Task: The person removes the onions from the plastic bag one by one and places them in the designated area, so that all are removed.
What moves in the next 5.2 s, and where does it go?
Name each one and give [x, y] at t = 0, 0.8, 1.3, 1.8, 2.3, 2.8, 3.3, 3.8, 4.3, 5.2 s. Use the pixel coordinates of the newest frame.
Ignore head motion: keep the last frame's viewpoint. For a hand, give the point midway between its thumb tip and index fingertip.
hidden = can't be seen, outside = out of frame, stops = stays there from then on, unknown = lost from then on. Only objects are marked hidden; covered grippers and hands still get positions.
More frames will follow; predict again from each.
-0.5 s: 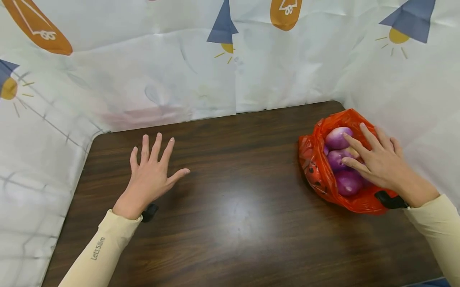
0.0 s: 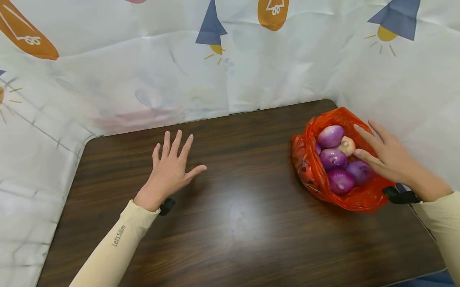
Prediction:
red plastic bag of onions: [341, 161] [341, 161] [341, 161] [339, 162] [338, 162] [327, 164] [316, 166] [306, 168] [293, 169] [264, 171]
light purple onion: [359, 171] [359, 171] [359, 171] [358, 172] [356, 174] [343, 176] [333, 179] [322, 181] [309, 182] [282, 184]
dark magenta onion: [341, 181] [341, 181] [341, 181] [338, 181] [335, 182] [323, 185] [312, 188] [300, 191] [286, 191] [258, 192]
left hand: [190, 152] [229, 149] [251, 148] [272, 145] [277, 145] [278, 156] [269, 162] [262, 162] [248, 162] [219, 166]
right hand: [352, 139] [386, 130] [381, 132] unknown

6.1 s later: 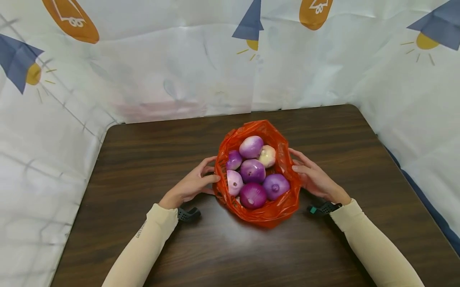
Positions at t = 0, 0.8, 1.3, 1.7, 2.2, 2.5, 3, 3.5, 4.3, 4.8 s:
red plastic bag of onions: [257, 175] [240, 179] [232, 182] stops
light purple onion: [276, 187] [260, 190] [252, 192] stops
dark magenta onion: [253, 195] [238, 201] [229, 203] stops
left hand: [213, 168] [193, 174] [184, 176] [181, 172] [179, 154] [189, 154] [202, 163] [200, 163] [196, 165] [197, 165]
right hand: [284, 158] [266, 162] [258, 163] [267, 157] [273, 142] [258, 155] [240, 184] [242, 193] [244, 191] [245, 190]

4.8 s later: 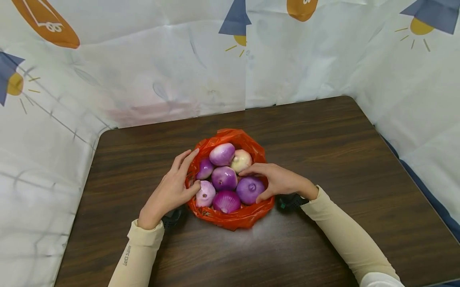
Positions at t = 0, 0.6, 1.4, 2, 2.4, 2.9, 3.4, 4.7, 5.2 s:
light purple onion: [250, 190] [250, 189] [248, 184] [253, 172] [262, 163] [272, 151] [279, 145] [284, 148] [284, 149]
right hand: [241, 190] [241, 190] [241, 183] [247, 172] [257, 161] [269, 150] [276, 143] [280, 146] [280, 146]

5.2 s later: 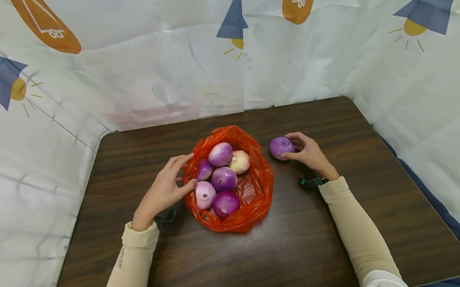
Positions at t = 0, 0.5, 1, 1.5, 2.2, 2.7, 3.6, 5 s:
right hand: [278, 147] [279, 147] [280, 144] [276, 142] [252, 158] [239, 166] [216, 187] [217, 206]

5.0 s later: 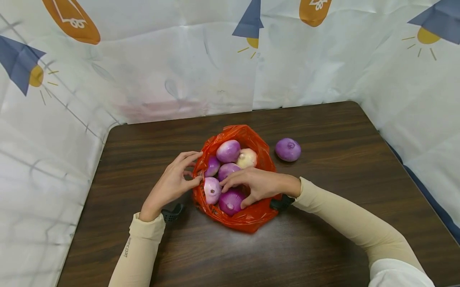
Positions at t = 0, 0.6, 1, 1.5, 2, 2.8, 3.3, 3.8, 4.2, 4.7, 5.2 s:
dark magenta onion: [232, 202] [232, 203] [233, 204] [235, 204] [239, 197] [247, 185] [259, 173] [273, 161] [287, 149] [297, 141] [303, 137]
right hand: [224, 202] [225, 207] [225, 208] [226, 207] [232, 201] [240, 189] [253, 176] [269, 163] [284, 150] [295, 141] [301, 137]

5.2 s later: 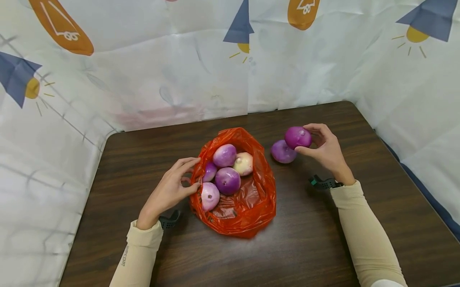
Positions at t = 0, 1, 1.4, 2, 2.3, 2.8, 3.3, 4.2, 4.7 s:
dark magenta onion: [298, 139] [304, 140] [305, 141] [306, 142] [305, 144] stops
right hand: [295, 138] [300, 140] [300, 141] [303, 141] [303, 141] [303, 142] [308, 140] [298, 137] [279, 138]

